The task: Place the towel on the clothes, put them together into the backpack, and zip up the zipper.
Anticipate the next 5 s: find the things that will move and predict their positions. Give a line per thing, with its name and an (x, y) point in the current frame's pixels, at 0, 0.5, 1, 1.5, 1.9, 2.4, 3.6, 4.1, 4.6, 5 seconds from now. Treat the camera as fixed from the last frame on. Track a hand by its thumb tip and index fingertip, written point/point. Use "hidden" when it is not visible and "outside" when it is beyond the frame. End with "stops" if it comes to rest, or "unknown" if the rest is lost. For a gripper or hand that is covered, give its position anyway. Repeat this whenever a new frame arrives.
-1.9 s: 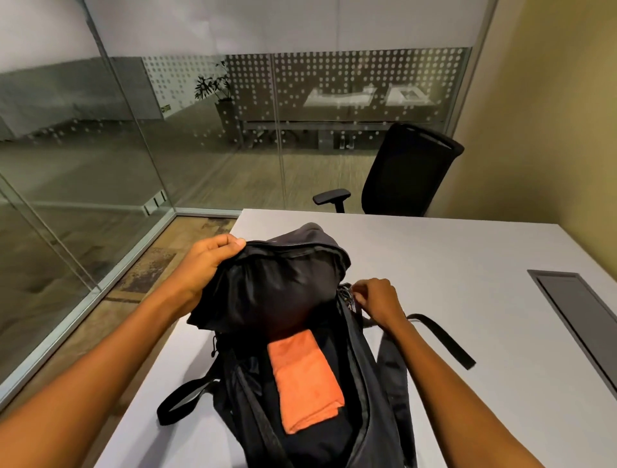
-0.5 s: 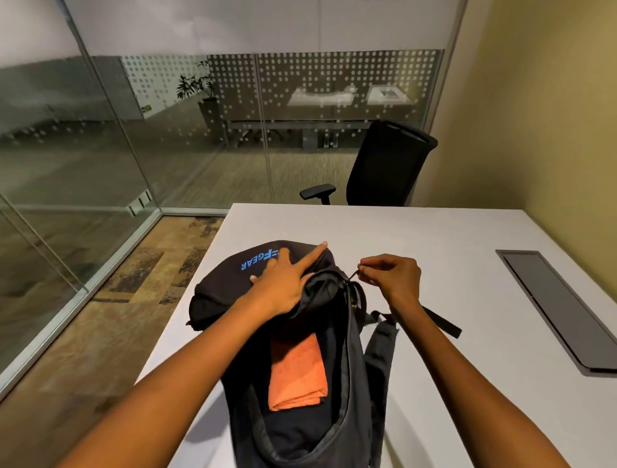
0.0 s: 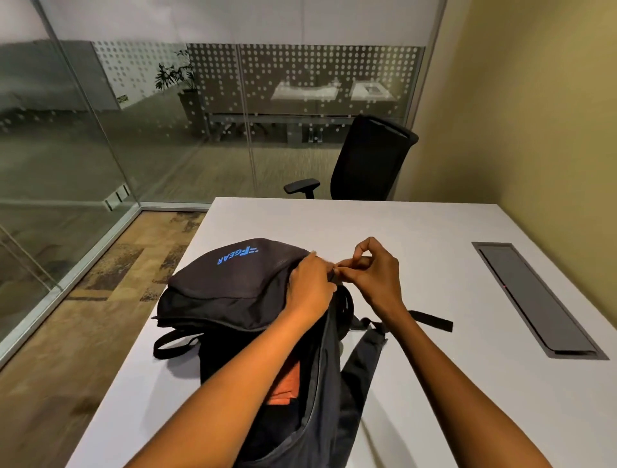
black backpack with blue logo: (265, 338) (263, 335) (262, 329) (257, 339) (269, 328) (253, 343) (248, 336) (250, 325) (255, 331) (260, 325)
left hand: (335, 281)/(335, 269) (329, 278)/(329, 273) (324, 287)/(329, 286) (313, 288)/(325, 276) (293, 288)/(295, 274) (274, 290)/(273, 271) (162, 309)/(164, 304) (157, 300)/(163, 300) (176, 293)/(182, 293) (181, 293)/(186, 295)
right hand: (339, 269)/(353, 259) (336, 312)/(323, 289) (333, 280)/(328, 278) (315, 306)/(310, 290) (342, 279)/(328, 266) (272, 336)/(266, 300) (202, 372)/(222, 307) (248, 342)/(229, 315) (182, 353)/(207, 302) (217, 326)/(214, 322)

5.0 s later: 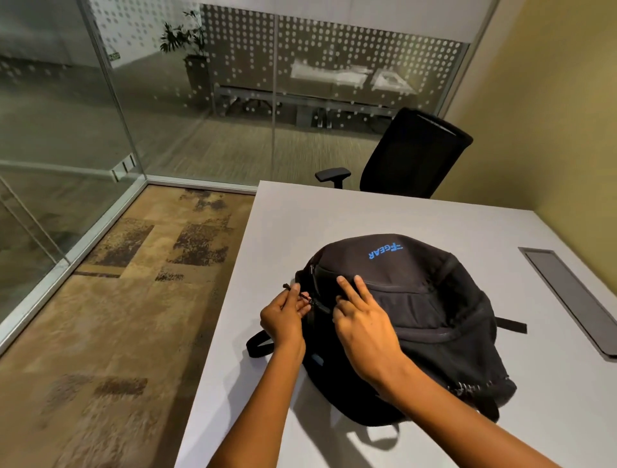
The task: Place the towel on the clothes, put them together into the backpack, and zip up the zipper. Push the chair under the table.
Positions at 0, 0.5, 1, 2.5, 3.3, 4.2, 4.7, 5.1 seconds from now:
black backpack with blue logo: (397, 326) (405, 329) (402, 332) (428, 311) (535, 312) outside outside outside
left hand: (297, 287)/(302, 289) (305, 281)/(308, 285) (298, 289)/(298, 279) (449, 253)/(442, 241) (550, 228)/(540, 245) outside outside outside
right hand: (351, 325)/(349, 321) (363, 317)/(362, 325) (368, 317)/(364, 315) (471, 316)/(484, 345) outside outside outside outside

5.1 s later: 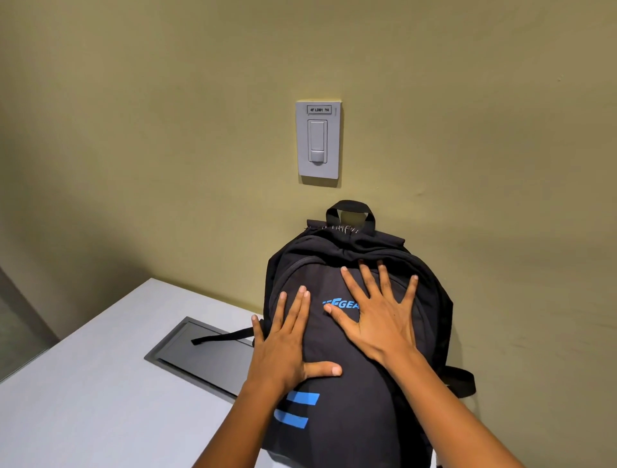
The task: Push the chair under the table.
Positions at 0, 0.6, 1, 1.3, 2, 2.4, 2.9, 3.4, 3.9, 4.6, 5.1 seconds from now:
left hand: (343, 368)/(303, 288) outside/(323, 344) outside unknown
right hand: (330, 303)/(345, 261) (334, 445)/(347, 369) outside/(407, 455) unknown

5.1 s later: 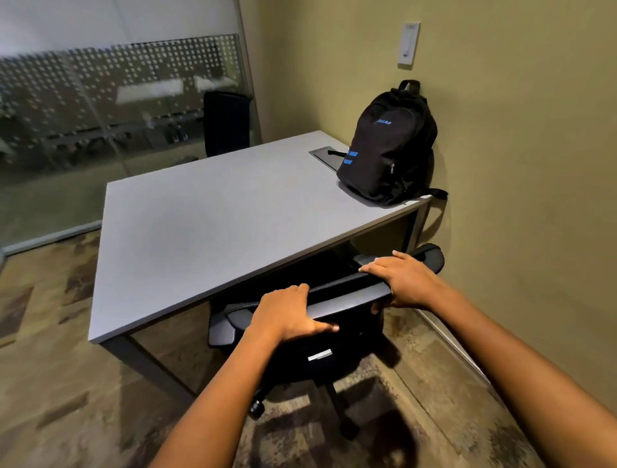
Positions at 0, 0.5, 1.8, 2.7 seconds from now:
black office chair: (320, 333) (305, 305) (280, 267) (272, 268)
left hand: (339, 326)/(310, 288) (314, 285)/(292, 258) (282, 252)/(263, 220) (242, 190)/(224, 175)
right hand: (367, 308)/(358, 263) (346, 276)/(332, 236) (309, 248)/(298, 213) (298, 236)/(294, 201)

